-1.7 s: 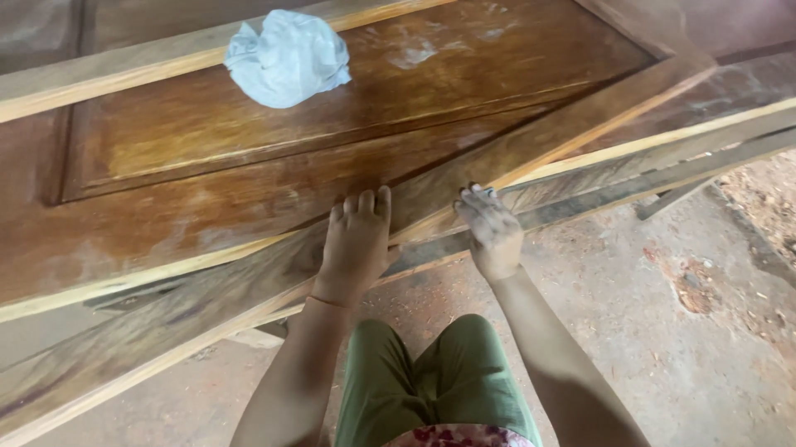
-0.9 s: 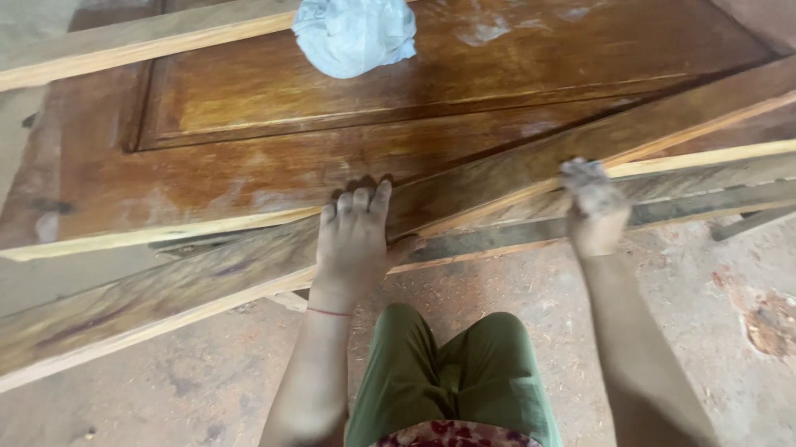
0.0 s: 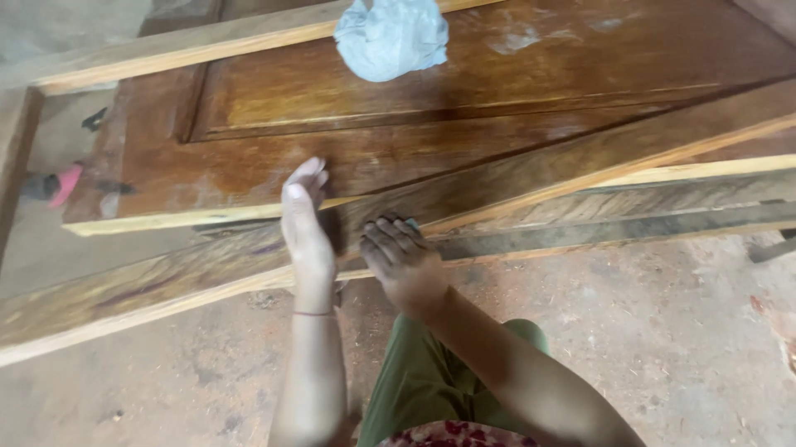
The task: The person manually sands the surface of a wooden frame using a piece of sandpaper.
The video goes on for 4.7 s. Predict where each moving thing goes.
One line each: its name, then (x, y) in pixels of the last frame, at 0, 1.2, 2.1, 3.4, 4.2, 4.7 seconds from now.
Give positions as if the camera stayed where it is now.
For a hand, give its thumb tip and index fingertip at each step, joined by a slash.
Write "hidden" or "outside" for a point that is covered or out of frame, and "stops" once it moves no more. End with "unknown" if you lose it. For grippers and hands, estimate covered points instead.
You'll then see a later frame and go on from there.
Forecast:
long wooden frame: (348, 226) (420, 223) (417, 220) (417, 219) (412, 221) (409, 218)
folded piece of sandpaper: (405, 226) (642, 184) (646, 175) (682, 156) (656, 170) (563, 200)
left hand: (288, 187)/(313, 161) (552, 206)/(521, 158) (544, 210)/(520, 156) (535, 210)/(516, 153) (528, 212)/(515, 155) (526, 215)/(518, 154)
right hand: (370, 255)/(367, 245) (643, 196)/(619, 186) (643, 184)/(628, 179) (680, 168)/(663, 160) (659, 180)/(638, 176) (558, 219)/(539, 209)

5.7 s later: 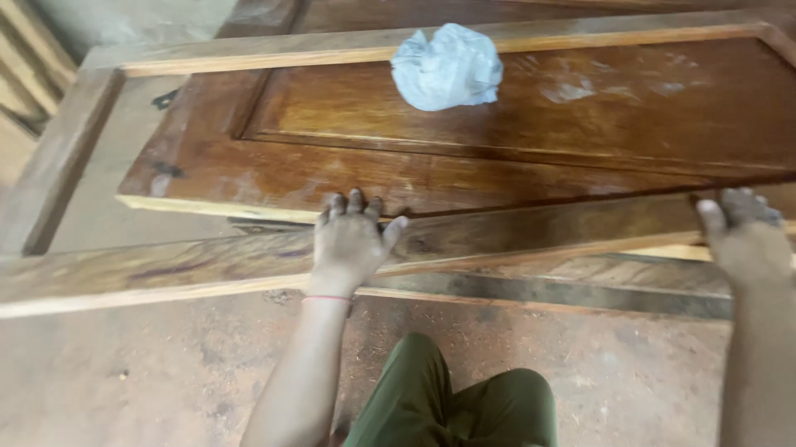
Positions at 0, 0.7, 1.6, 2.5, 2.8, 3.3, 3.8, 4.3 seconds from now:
long wooden frame: (454, 240) (475, 219) (448, 183) (454, 196) (452, 190) stops
left hand: (405, 214)/(372, 191) (401, 216)/(376, 203) (331, 152)/(295, 137) (196, 149)/(179, 150) (201, 144)/(181, 150) (203, 144)/(182, 151) (197, 141)/(176, 147) (194, 142)/(176, 145)
right hand: (703, 211)/(720, 219) (650, 163)/(646, 187) (616, 164)/(627, 186) (639, 168)/(660, 171) (631, 167)/(645, 176) (647, 166)/(654, 176) stops

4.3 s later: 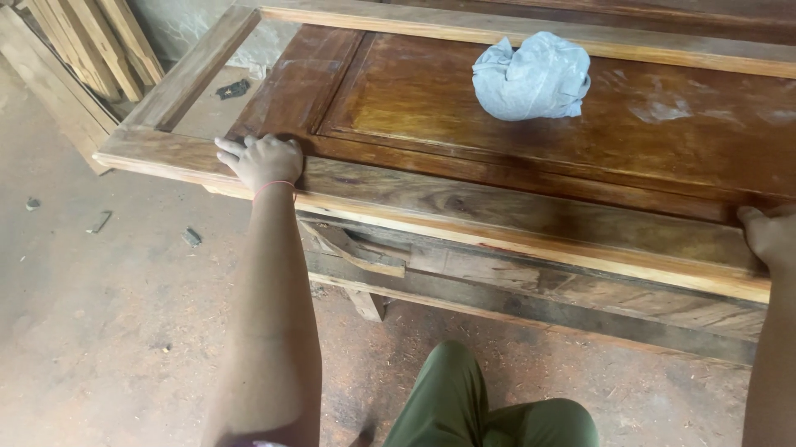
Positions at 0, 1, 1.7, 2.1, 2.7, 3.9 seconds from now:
long wooden frame: (522, 211) (522, 216) (521, 217) (523, 216) (524, 212) (499, 209)
left hand: (281, 140)/(264, 142) (283, 139)/(265, 142) (282, 139)/(264, 145) (284, 139)/(266, 144) (287, 136)/(264, 141) (627, 271)/(632, 218)
right hand: (746, 210)/(755, 221) (745, 212)/(766, 224) (743, 213)/(756, 231) (745, 211)/(754, 231) (744, 207)/(766, 223) (722, 212)/(747, 218)

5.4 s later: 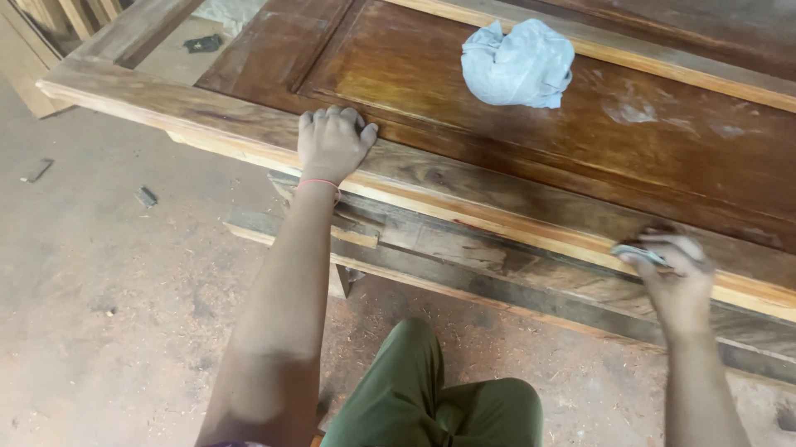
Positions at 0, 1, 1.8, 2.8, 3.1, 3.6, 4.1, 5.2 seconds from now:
folded piece of sandpaper: (639, 255) (542, 218) (491, 206) (389, 183) (501, 211) (416, 187) (567, 227) (513, 222)
right hand: (624, 253)/(632, 248) (527, 219)/(535, 212) (477, 209)/(489, 190) (386, 186)/(393, 162) (490, 212)/(498, 188) (410, 189)/(421, 167) (541, 223)/(551, 206) (500, 212)/(512, 197)

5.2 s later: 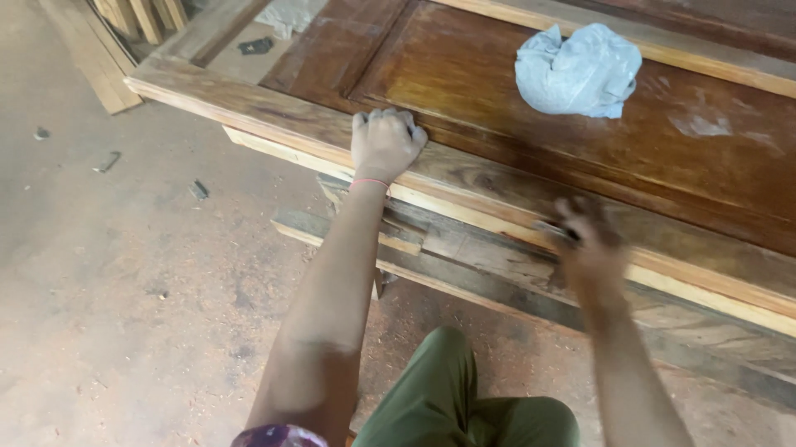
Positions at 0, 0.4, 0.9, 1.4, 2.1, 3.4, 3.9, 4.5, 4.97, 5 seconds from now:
long wooden frame: (535, 195) (554, 201) (541, 208) (528, 211) (522, 219) (515, 228) stops
folded piece of sandpaper: (558, 232) (483, 203) (777, 310) outside outside outside (730, 378) (725, 369) (740, 375) (717, 365)
left hand: (417, 127)/(408, 131) (414, 126)/(404, 133) (485, 170)/(461, 164) (671, 307)/(663, 231) (675, 313)/(650, 244) (666, 289)/(638, 261) stops
right hand: (545, 221)/(560, 206) (482, 202)/(491, 186) (760, 306)/(781, 313) outside outside outside (755, 372)/(771, 388) (764, 365)/(753, 372) (777, 363)/(757, 373) (757, 360)/(742, 369)

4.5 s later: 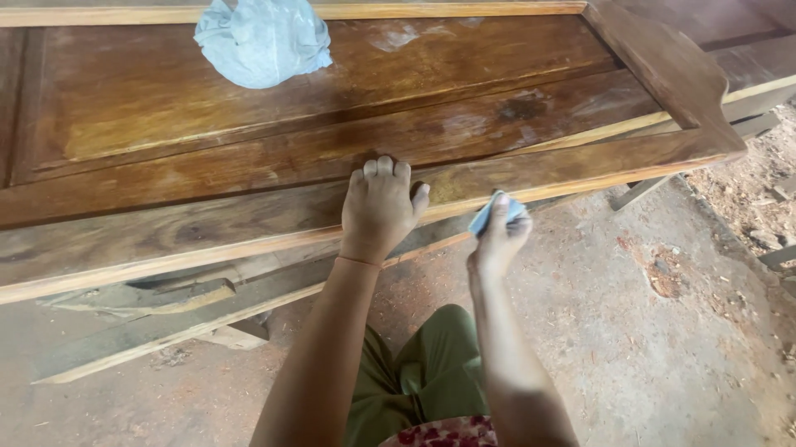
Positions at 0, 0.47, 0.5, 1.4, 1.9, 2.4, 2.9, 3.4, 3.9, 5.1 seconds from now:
long wooden frame: (286, 214) (286, 212) (287, 211) (280, 205) (275, 213) (293, 208) (293, 210) (302, 205) (310, 205) (285, 216)
folded piece of sandpaper: (495, 214) (501, 213) (488, 216) (493, 201) (586, 183) (623, 178) (552, 185) (673, 165) hidden hidden
left hand: (424, 186)/(399, 178) (423, 184)/(400, 176) (424, 184)/(399, 176) (444, 194)/(404, 169) (443, 207)/(397, 171) (446, 209)/(403, 167) (446, 212)/(402, 165) (443, 211)/(404, 163) (446, 211)/(402, 166) (447, 218)/(399, 173)
right hand: (508, 196)/(508, 203) (512, 191)/(509, 204) (503, 197)/(501, 208) (467, 205)/(520, 196) (551, 177)/(598, 175) (581, 163)/(629, 169) (507, 184)/(564, 186) (621, 151)/(670, 149) (636, 146)/(658, 138) (485, 171)/(486, 147)

